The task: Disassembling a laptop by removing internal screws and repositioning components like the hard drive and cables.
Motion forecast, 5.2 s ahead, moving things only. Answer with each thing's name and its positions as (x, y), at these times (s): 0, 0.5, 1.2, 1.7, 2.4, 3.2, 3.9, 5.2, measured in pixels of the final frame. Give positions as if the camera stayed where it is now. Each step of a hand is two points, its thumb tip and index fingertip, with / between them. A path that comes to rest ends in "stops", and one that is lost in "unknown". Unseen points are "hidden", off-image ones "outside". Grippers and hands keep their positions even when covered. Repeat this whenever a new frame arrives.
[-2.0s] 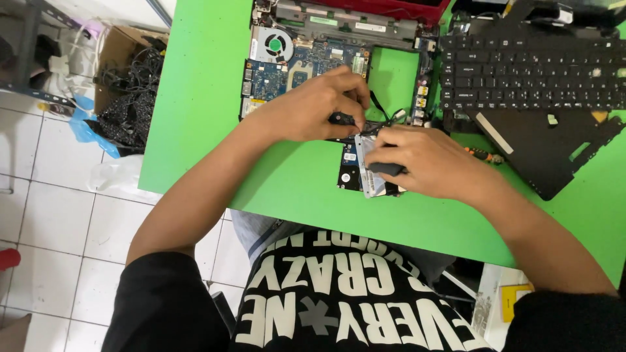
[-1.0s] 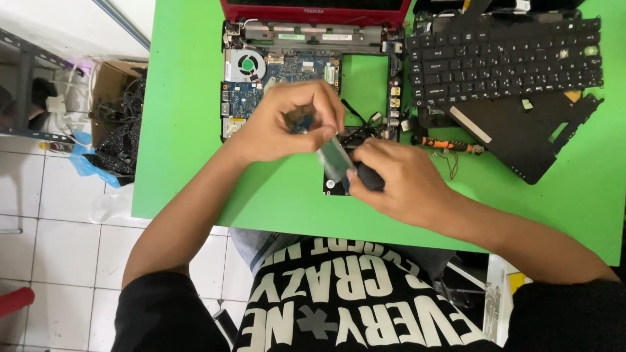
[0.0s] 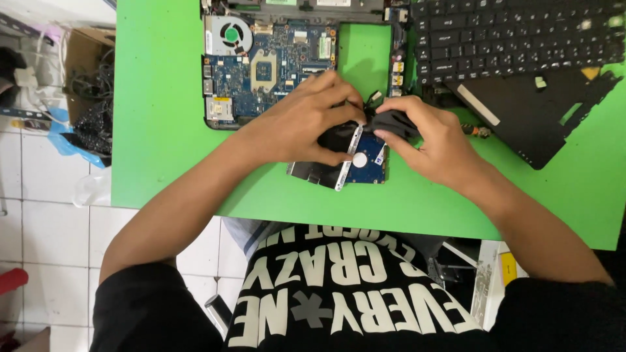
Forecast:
small black cloth: (393, 124) (378, 126) (384, 126) (392, 111) (363, 141) (370, 155) (364, 193) (368, 141)
left hand: (350, 159)/(357, 124) (356, 155)/(356, 118) (357, 158)/(358, 113) (357, 159)/(359, 121) (357, 156)/(355, 122) (350, 193)/(355, 123) (341, 196)/(354, 122) (354, 184)/(359, 118)
right hand: (384, 132)/(380, 107) (367, 140)/(369, 107) (375, 129)/(367, 110) (387, 111)/(385, 96) (365, 143)/(357, 132) (365, 155)/(359, 147) (358, 197)/(353, 190) (358, 142)/(356, 131)

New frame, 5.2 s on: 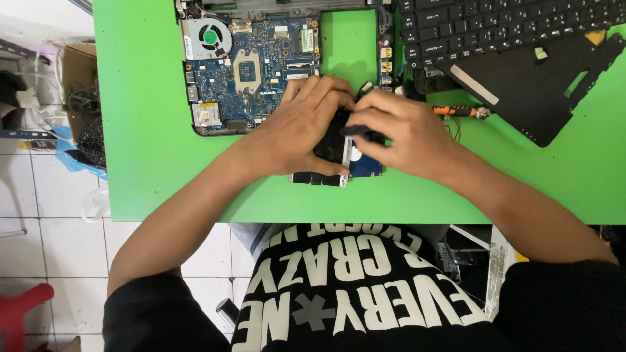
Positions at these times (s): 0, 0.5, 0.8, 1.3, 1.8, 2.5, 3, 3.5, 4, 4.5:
metal hard drive caddy with black film: (324, 151) (324, 149) (323, 150) (334, 159) (350, 145) (344, 143) stops
small black cloth: (362, 132) (375, 120) (396, 94) (402, 91) (406, 86) (356, 171) (374, 145) (389, 135) (388, 126) (387, 127)
left hand: (351, 177)/(350, 109) (352, 171)/(353, 107) (345, 177)/(362, 113) (347, 197)/(359, 146) (354, 166)/(358, 137) (334, 168)/(343, 135) (334, 177)/(341, 137) (333, 175)/(338, 136) (336, 177)/(341, 135) (345, 169)/(346, 120)
right hand: (351, 134)/(349, 123) (362, 119)/(356, 108) (405, 75)/(393, 72) (386, 90)/(388, 73) (409, 91)/(389, 75) (354, 176)/(348, 166) (364, 147)/(362, 134) (372, 136)/(376, 125) (372, 125)/(380, 114) (368, 124)/(377, 115)

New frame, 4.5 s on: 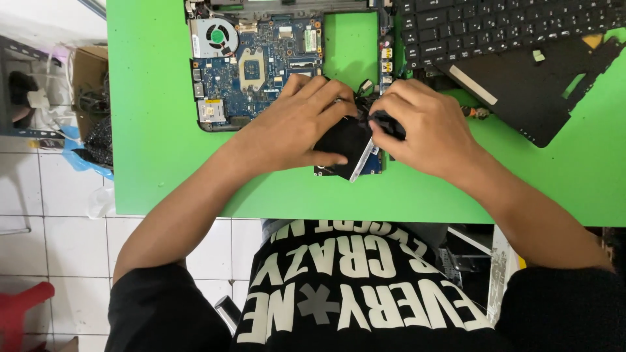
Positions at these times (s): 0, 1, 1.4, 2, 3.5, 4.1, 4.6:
metal hard drive caddy with black film: (345, 143) (351, 158) (350, 158) (347, 155) stops
small black cloth: (387, 124) (377, 152) (375, 162) (375, 164) (368, 122) (373, 147) (373, 183)
left hand: (346, 165)/(347, 116) (336, 135)/(339, 120) (336, 133)/(343, 121) (333, 130)/(352, 126) (335, 131)/(333, 119) stops
right hand: (369, 121)/(378, 112) (360, 154)/(357, 144) (355, 166)/(354, 157) (358, 167)/(351, 157) (351, 115)/(356, 107) (354, 152)/(356, 142) (360, 191)/(353, 181)

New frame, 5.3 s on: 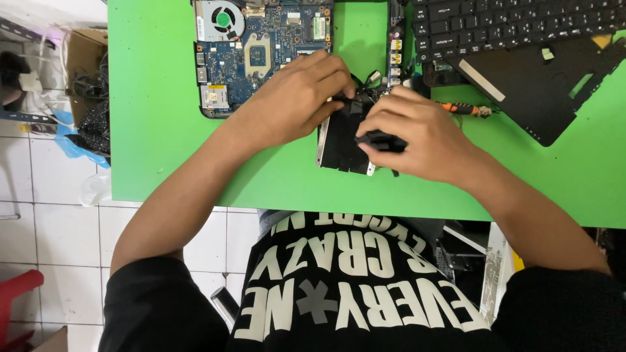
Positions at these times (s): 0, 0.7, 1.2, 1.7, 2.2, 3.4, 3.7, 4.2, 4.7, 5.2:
small black cloth: (382, 142) (383, 130) (375, 138) (362, 141) (351, 146) (355, 151) (353, 153) (354, 145) (350, 167) (350, 147)
left hand: (341, 108)/(348, 94) (332, 179)/(352, 106) (324, 190)/(353, 106) (325, 178)/(348, 106) (326, 181)/(352, 90) (324, 180)/(335, 100) (332, 177)/(338, 96) stops
right hand: (359, 144)/(361, 135) (364, 134)/(367, 124) (357, 142)/(357, 130) (342, 141)/(346, 131) (331, 145)/(334, 139) (331, 150)/(334, 143) (332, 151)/(335, 143) (333, 144)/(334, 136) (328, 169)/(328, 162) (328, 150)/(333, 139)

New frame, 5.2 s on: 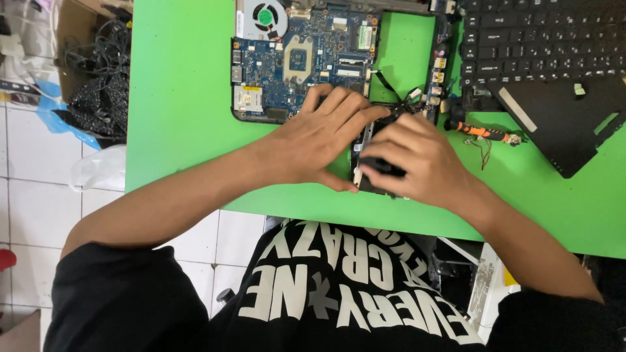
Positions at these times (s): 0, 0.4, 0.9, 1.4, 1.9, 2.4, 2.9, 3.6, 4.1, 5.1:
metal hard drive caddy with black film: (381, 159) (388, 161) (391, 158) (394, 160) stops
small black cloth: (382, 166) (390, 138) (396, 165) (404, 125) (405, 144) (395, 159) (400, 147) (399, 148) (395, 164) (399, 141)
left hand: (357, 195)/(379, 110) (357, 196)/(384, 99) (362, 193)/(384, 108) (363, 194)/(384, 109) (361, 196)/(382, 111) (360, 190)/(381, 121) (360, 194)/(376, 127) (361, 193)/(378, 127) (362, 195)/(379, 118) (364, 197)/(383, 113)
right hand: (358, 167)/(365, 156) (369, 125)/(378, 118) (375, 164)/(375, 155) (383, 120)/(394, 108) (381, 143)/(385, 128) (373, 163)/(377, 148) (380, 149)/(385, 136) (381, 148)/(386, 138) (373, 165)/(374, 154) (376, 139)/(383, 128)

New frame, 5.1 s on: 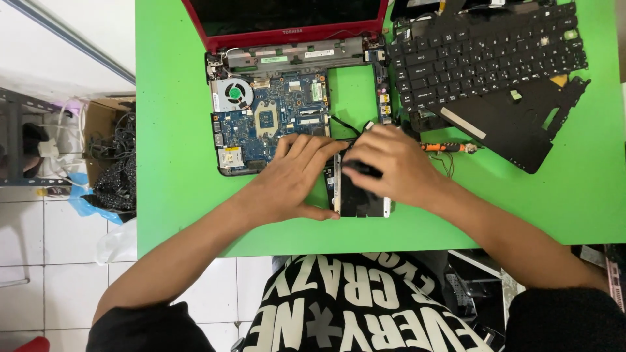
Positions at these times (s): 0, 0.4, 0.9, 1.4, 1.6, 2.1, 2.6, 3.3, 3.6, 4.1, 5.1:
small black cloth: (363, 169) (357, 177) (357, 175) (358, 181) (355, 201) (358, 187) (353, 190) (359, 178) (359, 179) (358, 185) (361, 172)
right hand: (343, 171)/(347, 161) (339, 178)/(341, 170) (341, 178)/(342, 165) (341, 179)/(342, 173) (335, 201)/(335, 198) (340, 187)/(339, 180) (340, 197)/(339, 183) (341, 184)/(343, 172) (341, 188)/(345, 175) (340, 191)/(344, 179) (346, 173)/(349, 163)

